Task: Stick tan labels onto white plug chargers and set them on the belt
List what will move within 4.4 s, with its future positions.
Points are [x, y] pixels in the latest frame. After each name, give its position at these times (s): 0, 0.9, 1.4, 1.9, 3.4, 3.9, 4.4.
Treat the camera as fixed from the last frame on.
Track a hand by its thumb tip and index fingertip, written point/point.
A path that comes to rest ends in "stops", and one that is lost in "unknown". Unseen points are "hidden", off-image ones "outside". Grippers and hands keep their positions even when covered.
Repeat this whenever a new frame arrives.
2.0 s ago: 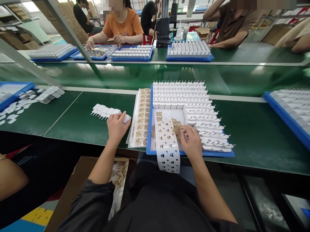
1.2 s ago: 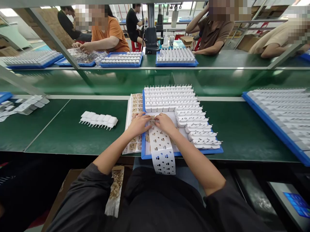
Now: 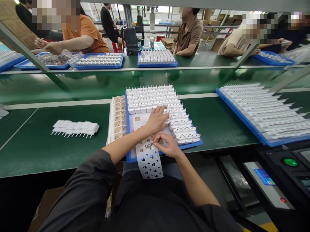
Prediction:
white plug charger: [165, 113] [148, 143] [148, 147] [148, 148] [147, 147] [147, 147] [142, 145]
tan label: [149, 145] [153, 151] [150, 148] [149, 147] [149, 150] [148, 149] [157, 139]
left hand: [166, 124]/[167, 118] [148, 150]/[146, 138] [149, 155]/[147, 141] [149, 155]/[147, 141] [150, 152]/[147, 147] [149, 154]/[146, 146] [143, 151]/[139, 140]
right hand: [154, 143]/[155, 144] [157, 147]/[157, 147] [156, 143]/[156, 143] [155, 143]/[156, 144] [150, 145]/[151, 143] [152, 145]/[150, 143] [161, 136]/[159, 136]

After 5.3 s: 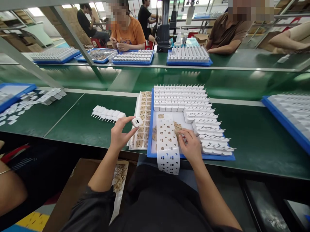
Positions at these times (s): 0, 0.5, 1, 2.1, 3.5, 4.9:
white plug charger: [137, 122] [127, 120] stops
tan label: [161, 116] [161, 116] [161, 116] [160, 117] [160, 118] [172, 149]
white label backing strip: [168, 143] [168, 143] [167, 142] [168, 144] [167, 145] [166, 158]
left hand: [137, 127]/[134, 118] [129, 121]/[127, 116] [157, 124]/[158, 119] [159, 125]/[158, 118] [160, 126]/[158, 118] [188, 121]/[193, 121]
right hand: [180, 135]/[176, 133] [174, 128]/[170, 125] [163, 116]/[163, 114] [164, 114]/[163, 115] [164, 117]/[162, 117] [175, 147]/[176, 148]

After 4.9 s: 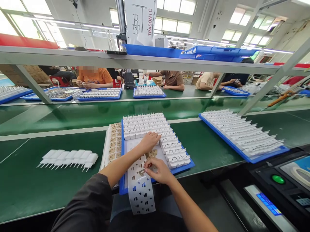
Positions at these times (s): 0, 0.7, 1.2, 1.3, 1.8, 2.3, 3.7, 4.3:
white plug charger: [158, 137] [140, 157] [142, 161] [142, 161] [142, 162] [143, 162] [145, 166] [142, 165]
tan label: [142, 172] [144, 172] [146, 175] [145, 175] [145, 174] [146, 174] [149, 178] [149, 170]
left hand: [154, 141]/[158, 141] [136, 159]/[137, 156] [143, 164]/[143, 158] [143, 164]/[142, 158] [144, 165]/[142, 158] [144, 166]/[143, 159] [150, 169]/[145, 161] [146, 166]/[142, 159]
right hand: [145, 169]/[146, 170] [148, 167]/[150, 169] [149, 171]/[150, 171] [149, 171]/[150, 171] [149, 170]/[150, 171] [149, 170]/[150, 171] [151, 176]/[150, 172] [152, 169]/[152, 166]

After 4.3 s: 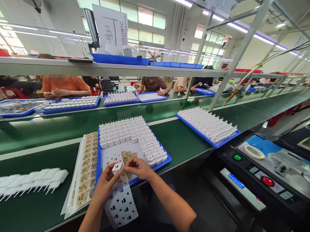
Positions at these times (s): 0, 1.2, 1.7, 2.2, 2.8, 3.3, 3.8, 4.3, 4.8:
tan label: [123, 172] [120, 165] [120, 165] [119, 165] [119, 166] [119, 165] [119, 167] [118, 167] [119, 162]
right hand: [125, 170]/[127, 168] [123, 160]/[124, 161] [123, 160]/[124, 160] [123, 160]/[123, 161] [122, 159]/[123, 159] [118, 166]/[119, 159] [119, 163]/[120, 157] [121, 163]/[119, 158] [120, 163]/[119, 164]

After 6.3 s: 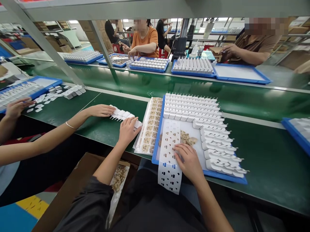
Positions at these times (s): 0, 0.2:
white plug charger: [138, 124] [135, 119]
left hand: [140, 126]/[138, 118] [136, 120]/[134, 113]

